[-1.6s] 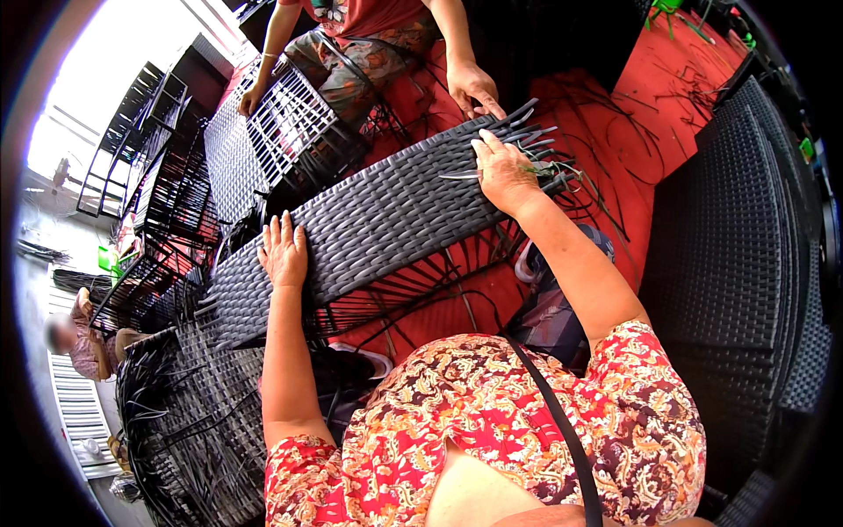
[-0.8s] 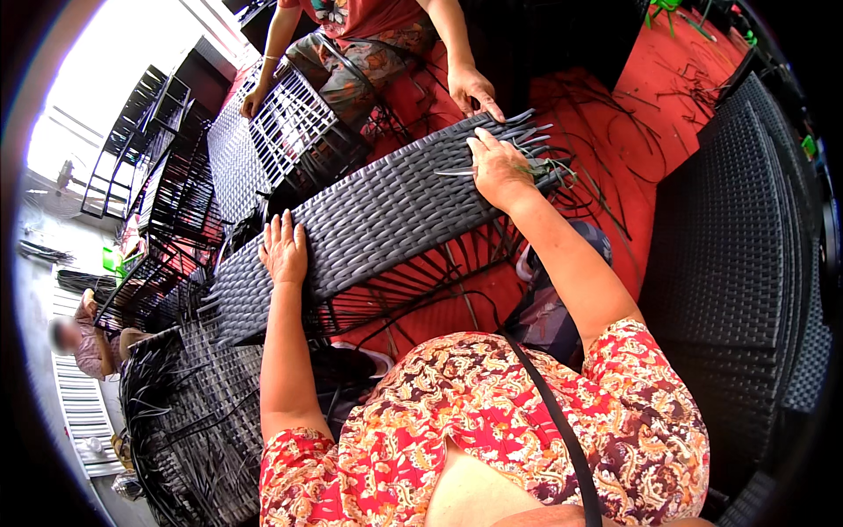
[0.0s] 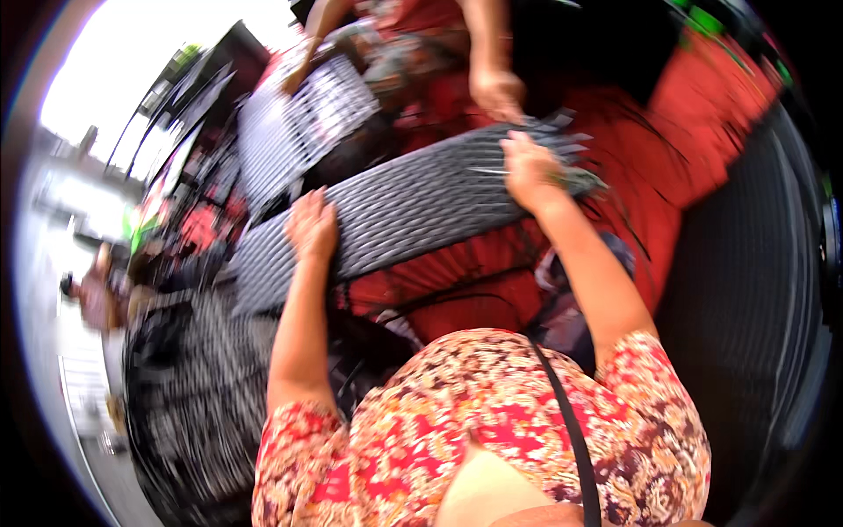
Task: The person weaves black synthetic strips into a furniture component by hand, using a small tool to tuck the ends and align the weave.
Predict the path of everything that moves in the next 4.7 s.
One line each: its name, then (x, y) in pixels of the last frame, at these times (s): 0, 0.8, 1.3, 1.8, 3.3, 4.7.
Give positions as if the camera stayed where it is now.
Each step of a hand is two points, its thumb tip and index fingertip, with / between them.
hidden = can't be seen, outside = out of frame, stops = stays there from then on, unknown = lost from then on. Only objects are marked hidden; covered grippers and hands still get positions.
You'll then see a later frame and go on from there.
small metal knife with green cord: (498, 171) (538, 162) (542, 165) (577, 159) (713, 136) (715, 130)
left hand: (332, 205)/(323, 187) (352, 188)/(338, 172) (351, 190)/(337, 173) (251, 273)/(275, 261) (366, 335)/(353, 333) (399, 370)/(393, 370)
right hand: (515, 149)/(515, 141) (546, 156)/(537, 141) (547, 159)/(539, 141) (581, 156)/(571, 138) (713, 145)/(701, 117) (716, 142)/(704, 114)

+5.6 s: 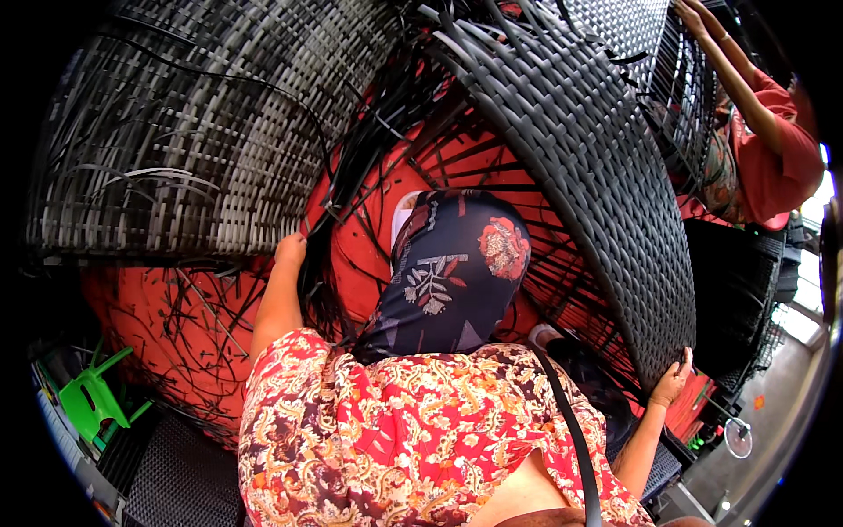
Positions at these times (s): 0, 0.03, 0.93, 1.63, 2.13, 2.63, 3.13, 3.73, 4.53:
small metal knife with green cord: (682, 360) (681, 358) (660, 290) (658, 277) (535, 105) (472, 76) (467, 77) (484, 80) (484, 70)
long black synthetic strip: (306, 244) (304, 243) (56, 247) (385, 61) (360, 73) (410, 80) (416, 82) (452, 85) (424, 103)
right hand: (677, 364)/(688, 348) (676, 361)/(686, 346) (658, 295)/(666, 282) (656, 273)/(659, 262) (517, 111)/(523, 95) (476, 89)/(497, 80) (477, 92)/(503, 80) (483, 94)/(502, 77) (480, 93)/(501, 73)

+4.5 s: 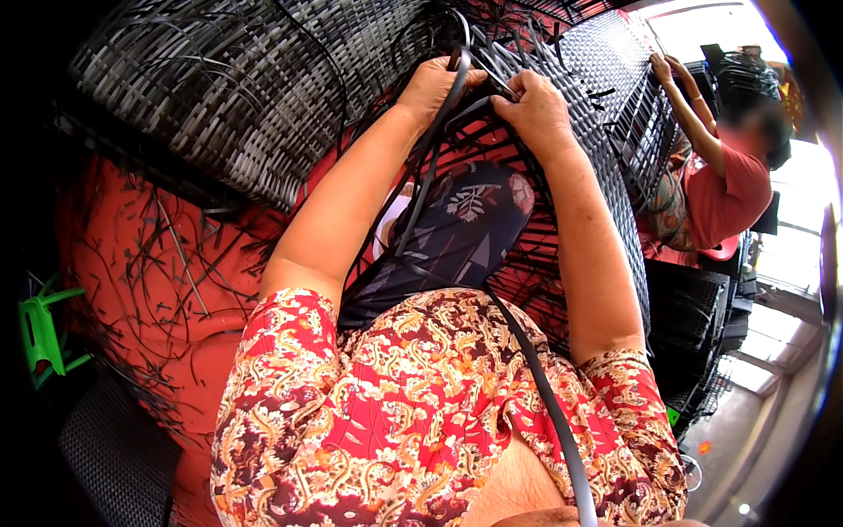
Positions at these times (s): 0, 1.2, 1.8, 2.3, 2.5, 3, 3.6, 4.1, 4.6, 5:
small metal knife with green cord: (501, 84) (474, 85) (527, 83) (516, 87) (497, 87) (566, 185) (526, 161) (654, 263) (662, 442) (599, 280)
long black synthetic strip: (452, 95) (445, 97) (446, 98) (447, 97) (448, 101) (450, 107) (455, 109) (436, 112) (383, 111) (311, 187)
left hand: (486, 74)/(477, 77) (487, 59)/(481, 61) (487, 57)/(479, 61) (500, 63)/(483, 65) (504, 67)/(484, 70) (506, 77)/(489, 73) (506, 85)/(487, 87) (494, 83)/(475, 86) (471, 68)/(453, 68) (431, 65)/(434, 80)
right hand: (494, 101)/(513, 90) (490, 93)/(501, 77) (511, 89)/(518, 81) (506, 101)/(511, 96) (495, 101)/(502, 94) (551, 185)/(562, 173) (528, 174)/(549, 163) (649, 292)/(632, 265) (616, 460)/(613, 457) (580, 272)/(586, 268)

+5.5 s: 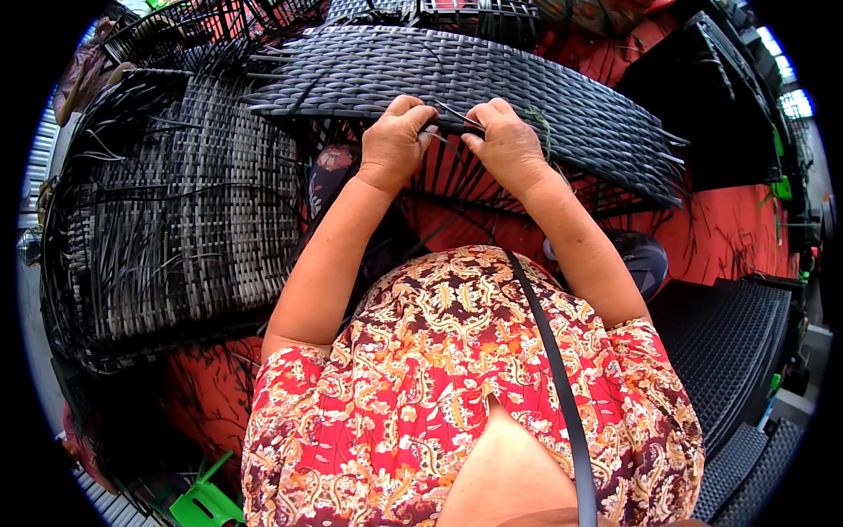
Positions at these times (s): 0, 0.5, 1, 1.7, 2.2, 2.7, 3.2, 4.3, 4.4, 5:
small metal knife with green cord: (462, 117) (448, 126) (597, 159) (532, 163) (534, 169) (605, 191) (570, 179) (596, 193) (595, 192) (673, 225)
long black synthetic strip: (345, 55) (380, 36) (471, 182) (470, 80) (437, 76) (509, 75) (504, 81) (539, 88) (541, 90) (550, 98)
left hand: (433, 128)/(433, 116) (437, 130)/(437, 117) (478, 148)/(479, 135) (500, 153)/(499, 150) (488, 151)/(485, 147) (553, 171)/(554, 161) (546, 172)/(553, 158) (562, 178)/(563, 170) stops
right hand: (468, 138)/(476, 123) (468, 141)/(478, 124) (567, 161)/(573, 154) (544, 171)/(549, 156) (541, 169)/(546, 158) (593, 190)/(599, 178) (578, 185)/(587, 176) (597, 196)/(605, 186) (598, 199)/(607, 188) (640, 212)/(650, 206)

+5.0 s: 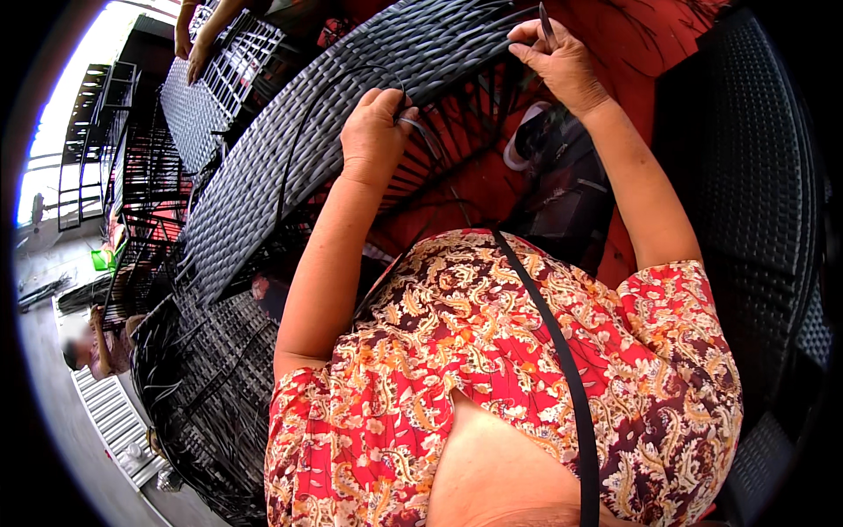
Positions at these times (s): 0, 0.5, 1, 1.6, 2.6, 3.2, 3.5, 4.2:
small metal knife with green cord: (548, 32) (497, 69) (426, 99) (427, 107) (420, 106) (372, 123) (363, 132) (370, 136)
long black synthetic strip: (325, 86) (328, 71) (326, 92) (327, 90) (313, 111) (266, 148) (261, 158) (246, 159)
left hand: (413, 110)/(404, 105) (409, 114)/(396, 96) (409, 124)/(399, 102) (407, 127)/(403, 110) (383, 143)/(372, 125) (339, 175)/(326, 153) (346, 176)/(329, 153) (340, 179)/(321, 161)
right hand: (507, 56)/(507, 41) (490, 78)/(480, 61) (441, 105)/(430, 85) (439, 111)/(434, 92) (437, 107)/(420, 87) (388, 138)/(370, 113) stops

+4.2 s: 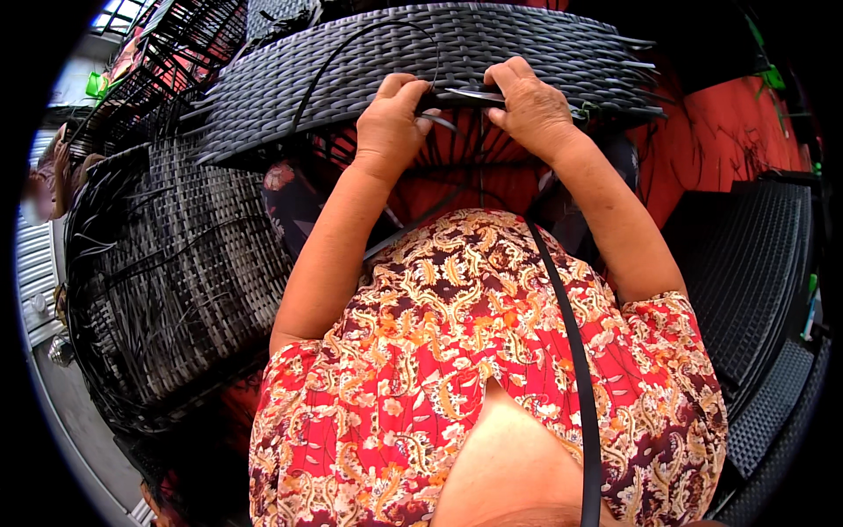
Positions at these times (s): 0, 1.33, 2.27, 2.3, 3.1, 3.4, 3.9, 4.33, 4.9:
small metal knife with green cord: (479, 95) (421, 106) (373, 90) (373, 90) (369, 87) (371, 100) (376, 76) (330, 89) (338, 86)
long black synthetic strip: (353, 37) (286, 74) (244, 105) (243, 105) (254, 100) (248, 115) (227, 117) (370, 223) (381, 230)
left hand: (427, 113)/(425, 86) (394, 123)/(391, 98) (343, 120)/(338, 90) (344, 119)/(338, 90) (352, 114)/(346, 87) (354, 121)/(348, 97) (317, 119)/(301, 94) (303, 123)/(296, 97) (310, 119)/(303, 99)
right hand: (492, 109)/(494, 80) (435, 117)/(439, 83) (386, 109)/(382, 75) (386, 109)/(382, 75) (388, 109)/(389, 72) (389, 116)/(389, 80) (380, 106)/(370, 68) (347, 113)/(343, 74) (358, 110)/(356, 71)

